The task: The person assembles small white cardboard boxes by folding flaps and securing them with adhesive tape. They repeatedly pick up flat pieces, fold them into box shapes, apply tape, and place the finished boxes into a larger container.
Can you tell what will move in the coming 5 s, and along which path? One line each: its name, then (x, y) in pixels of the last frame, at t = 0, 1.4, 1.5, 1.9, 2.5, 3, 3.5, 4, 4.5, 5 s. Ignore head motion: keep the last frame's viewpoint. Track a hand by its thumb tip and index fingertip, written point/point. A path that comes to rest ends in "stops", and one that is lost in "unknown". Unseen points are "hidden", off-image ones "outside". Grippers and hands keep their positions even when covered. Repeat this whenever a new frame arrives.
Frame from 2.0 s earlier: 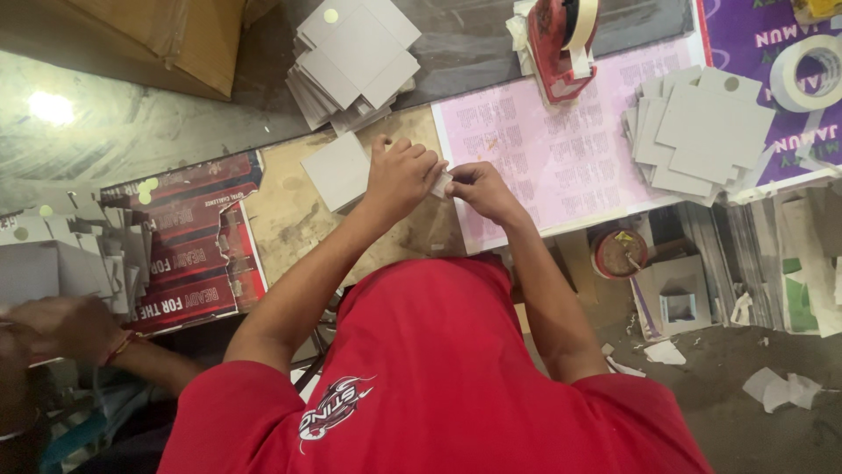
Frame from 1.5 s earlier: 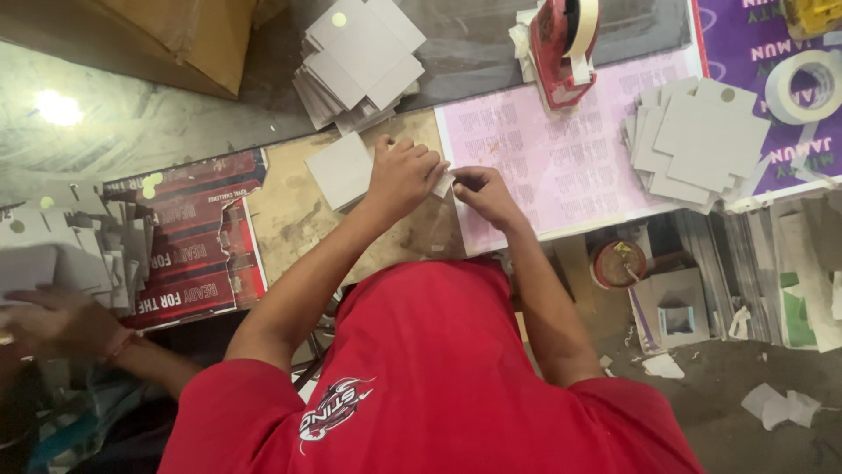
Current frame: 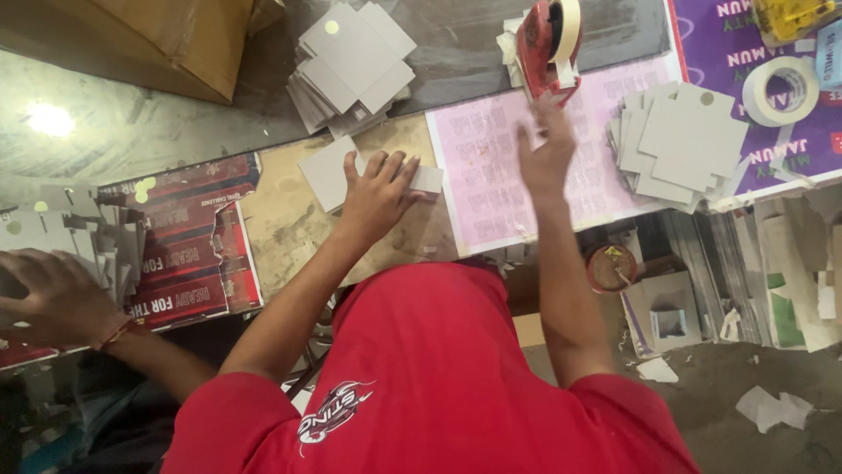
short strip of white tape: hidden hidden hidden hidden (601, 36) (608, 76) (606, 100) (503, 138) (429, 139) (430, 140)
right hand: (521, 123)/(531, 101) (578, 104)/(585, 115) (580, 100)/(589, 110) (594, 134)/(609, 138) (560, 68)/(594, 38) (565, 85)/(600, 72) (569, 110)/(609, 94) (454, 202)/(501, 140) (401, 207)/(440, 135) (408, 204)/(443, 135)

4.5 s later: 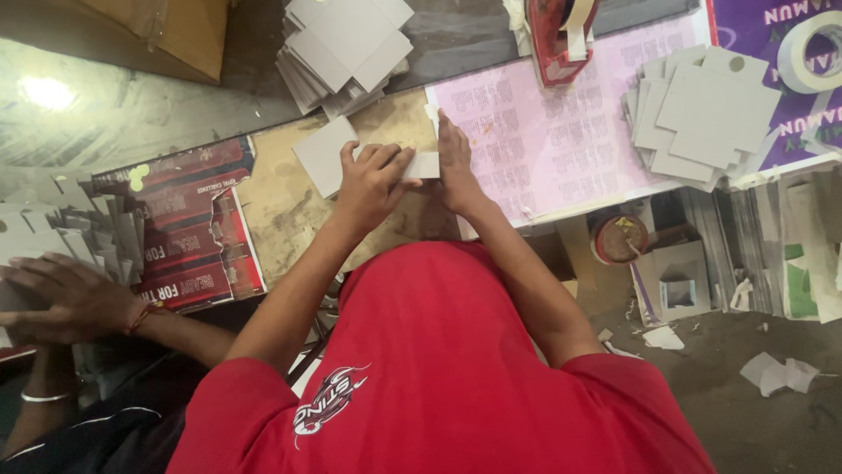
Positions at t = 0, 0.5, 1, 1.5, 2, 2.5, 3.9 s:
short strip of white tape: (432, 113) (433, 115) (452, 120) (471, 109) (464, 99) (451, 107) (451, 145)
left hand: (417, 182)/(410, 150) (421, 182)/(409, 151) (420, 182)/(411, 151) (422, 182)/(414, 151) (426, 180)/(417, 149) (426, 183)/(418, 150) (423, 139)/(394, 128)
right hand: (404, 186)/(442, 109) (410, 182)/(446, 110) (449, 181)/(468, 119) (459, 162)/(479, 110) (450, 159)/(469, 99) (436, 164)/(451, 108) (431, 196)/(449, 144)

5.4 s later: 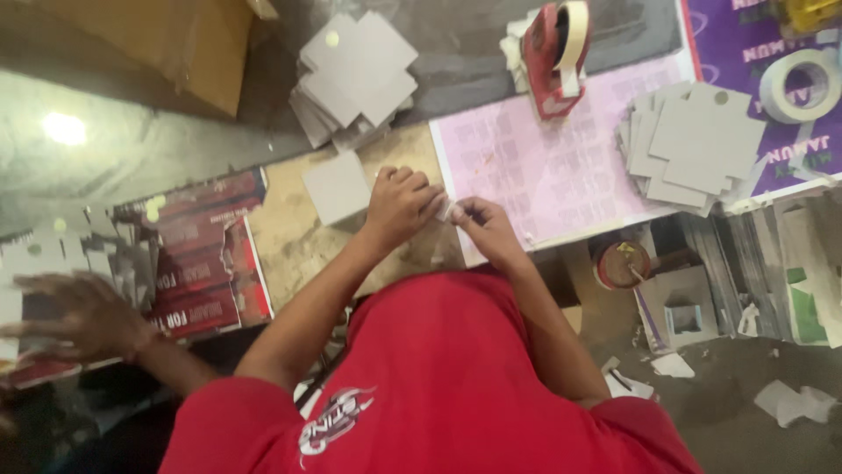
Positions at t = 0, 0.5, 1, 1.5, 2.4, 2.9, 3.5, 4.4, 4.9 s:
small white cardboard box: (424, 204) (424, 201) (420, 199) (426, 201) (569, 305) hidden hidden hidden hidden
small white cardboard box: (337, 188) (337, 188) (337, 188) (337, 188) (377, 183) (438, 219) (565, 288) hidden hidden
foldable white cardboard box blank: (359, 67) (359, 67) (359, 67) (359, 67) (359, 67) (359, 67) (363, 65) (445, 167) (411, 186)
left hand: (443, 197)/(440, 190) (442, 193)/(439, 192) (438, 192)/(439, 191) (438, 188)/(432, 194) (385, 219)/(364, 146) (414, 191)/(450, 198) (391, 120)/(374, 69) (405, 199)/(391, 181) (395, 183)/(386, 161)
right hand: (454, 210)/(451, 211) (452, 207)/(449, 209) (436, 199)/(449, 198) (441, 204)/(435, 204) (573, 307)/(578, 306) (460, 281)/(473, 241) (562, 294)/(579, 278) (480, 188)/(495, 159) (454, 188)/(452, 163)

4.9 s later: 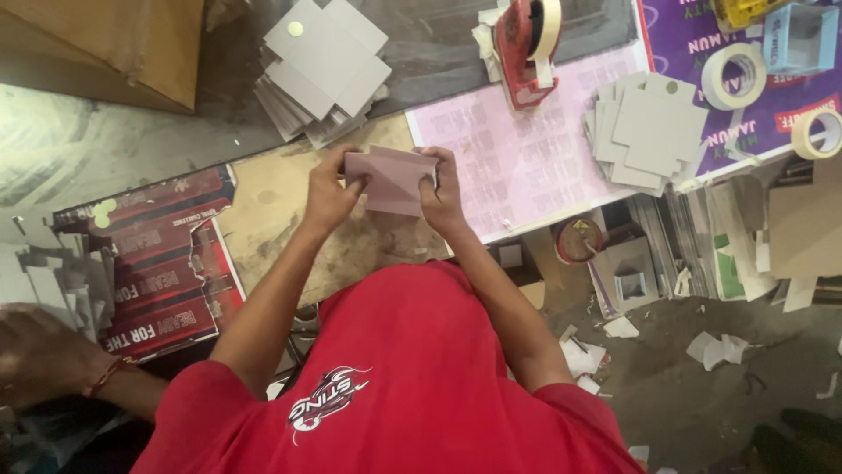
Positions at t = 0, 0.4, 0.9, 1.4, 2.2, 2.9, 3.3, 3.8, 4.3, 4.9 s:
short strip of white tape: hidden hidden hidden hidden hidden (535, 92) (565, 103) (579, 67) (585, 119) (455, 126)
left hand: (369, 174)/(358, 152) (362, 180)/(355, 182) (376, 174)/(382, 143) (404, 187)/(399, 149) (405, 187)/(399, 149) (397, 176)/(394, 140) (401, 179)/(396, 141) (403, 181)/(398, 143) (405, 182)/(397, 143) (406, 198)/(399, 154)
right hand: (427, 176)/(425, 152) (424, 180)/(422, 176) (408, 171)/(416, 148) (395, 169)/(395, 151) (545, 62)/(544, 66) (534, 87)/(522, 91) (550, 95)/(566, 84) (537, 77)/(566, 59) (552, 137)/(592, 118) (424, 170)/(452, 118)

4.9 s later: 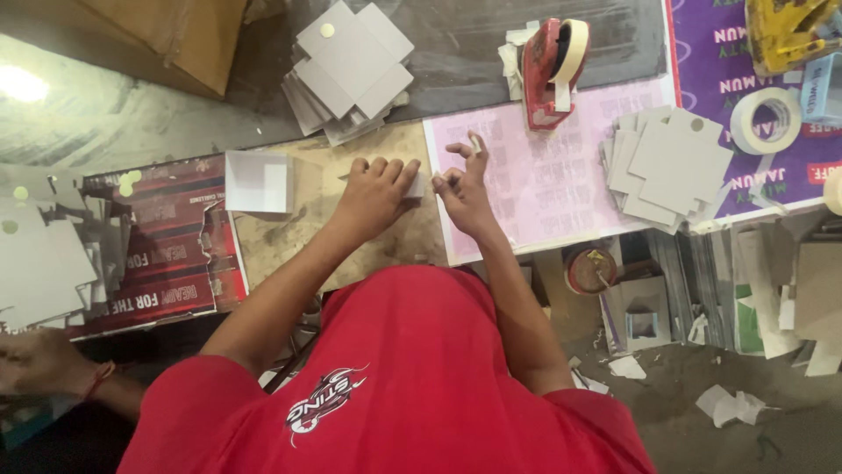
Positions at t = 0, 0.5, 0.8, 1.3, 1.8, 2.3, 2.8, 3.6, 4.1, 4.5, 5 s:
foldable white cardboard box blank: (397, 186) (398, 187) (400, 186) (401, 184) (402, 184) (380, 197) (387, 190) (392, 189) (394, 189) stops
short strip of white tape: (474, 140) (454, 139) (464, 139) (442, 145) (436, 162) (425, 182) (435, 171) (414, 168) (415, 168) (441, 169) (430, 170)
left hand: (417, 204)/(415, 161) (420, 209)/(418, 160) (420, 208)/(418, 158) (422, 210)/(413, 152) (422, 199)/(418, 154) (403, 168)/(368, 159) (391, 147)/(358, 135) (406, 189)/(392, 185) (412, 190)/(396, 189) stops
right hand: (437, 180)/(471, 131) (429, 184)/(447, 134) (433, 180)/(457, 132) (412, 181)/(435, 140) (423, 177)/(427, 152) (398, 248)/(423, 178) (415, 208)/(430, 162) (402, 191)/(393, 164) (411, 193)/(399, 160) (429, 160)/(425, 168) (415, 194)/(414, 169)

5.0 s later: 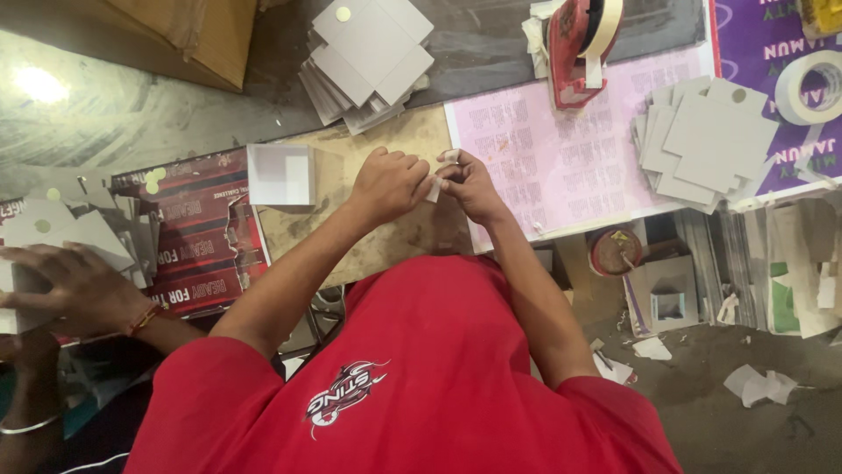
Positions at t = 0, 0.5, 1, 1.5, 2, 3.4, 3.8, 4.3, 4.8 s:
short strip of white tape: (450, 155) (454, 161) (441, 185) hidden hidden hidden hidden hidden hidden
left hand: (432, 178)/(417, 179) (433, 176)/(416, 178) (430, 176)/(416, 178) (432, 180)/(417, 179) (434, 180)/(412, 179) (406, 183)/(421, 158) (411, 183)/(423, 158) stops
right hand: (435, 181)/(434, 155) (447, 165)/(443, 161) (441, 187)/(450, 146) (425, 181)/(423, 188) (442, 177)/(440, 166) (434, 195)/(438, 164) (606, 49)/(614, 52) (591, 69)/(575, 66) (582, 111)/(584, 114)

